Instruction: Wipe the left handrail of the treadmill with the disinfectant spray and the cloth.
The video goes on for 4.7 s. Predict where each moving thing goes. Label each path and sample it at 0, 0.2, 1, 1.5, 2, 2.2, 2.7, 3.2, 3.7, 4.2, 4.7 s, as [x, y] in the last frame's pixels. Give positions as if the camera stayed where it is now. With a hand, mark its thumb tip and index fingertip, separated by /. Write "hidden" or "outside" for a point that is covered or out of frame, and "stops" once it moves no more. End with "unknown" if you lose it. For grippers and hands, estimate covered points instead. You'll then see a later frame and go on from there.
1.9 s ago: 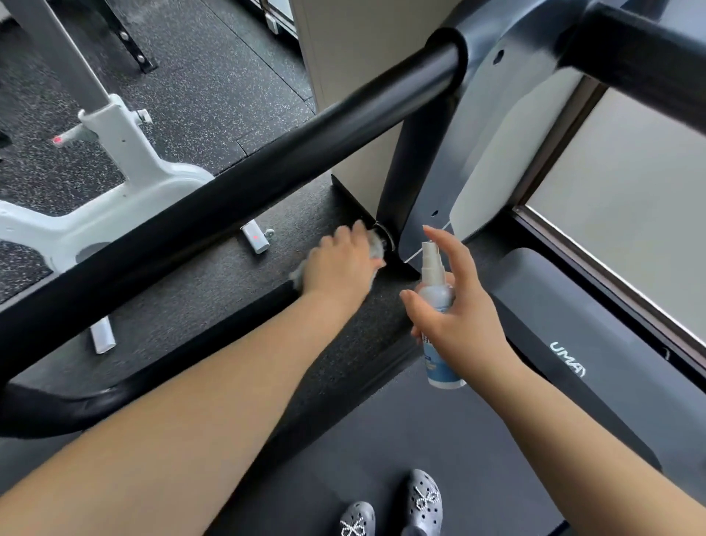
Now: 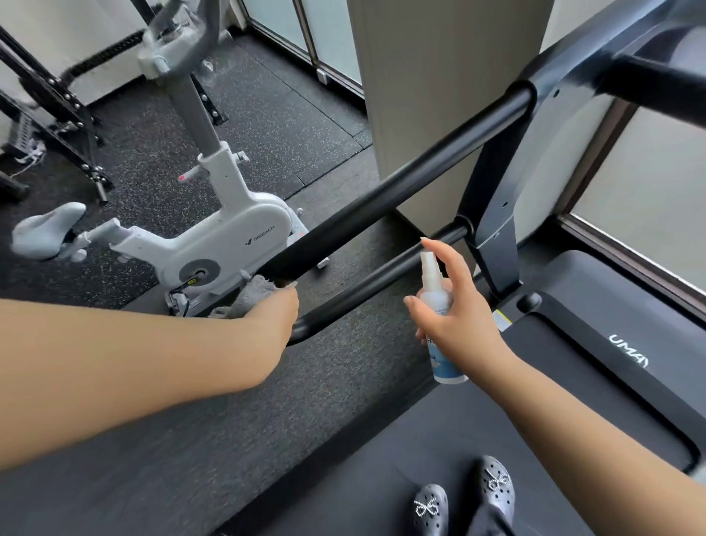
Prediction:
gray cloth: hidden [275, 276] [424, 170] [371, 214] [435, 169] [474, 135] [360, 222] [407, 188] [488, 247] [482, 385] outside
white spray bottle with blue label: [440, 322] [448, 321] [494, 305] [495, 273] [517, 259] [529, 264] [530, 265] [627, 250] [666, 322] outside outside
right hand: [409, 299]/[418, 243] [416, 297]/[428, 238] [460, 278]/[482, 216] [463, 248]/[483, 185] [486, 235]/[509, 172] [495, 239]/[521, 178] [497, 237]/[521, 169] [573, 212]/[627, 122] [616, 298]/outside [595, 510]/outside outside

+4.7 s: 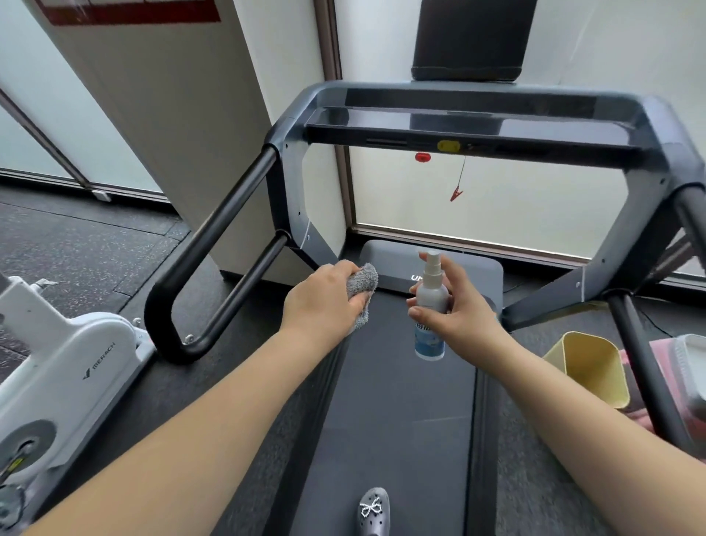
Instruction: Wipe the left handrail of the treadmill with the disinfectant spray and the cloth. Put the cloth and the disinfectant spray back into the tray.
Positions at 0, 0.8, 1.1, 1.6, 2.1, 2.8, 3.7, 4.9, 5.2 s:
gray cloth: [361, 290] [451, 400] [483, 472] outside outside hidden outside outside outside
white spray bottle with blue label: [431, 309] [546, 472] outside outside outside hidden outside outside outside
left hand: [368, 287]/[358, 271] [451, 410]/[452, 374] [489, 481]/[489, 442] outside outside unknown
right hand: [410, 312]/[418, 259] [511, 461]/[549, 389] outside/[616, 476] outside outside unknown

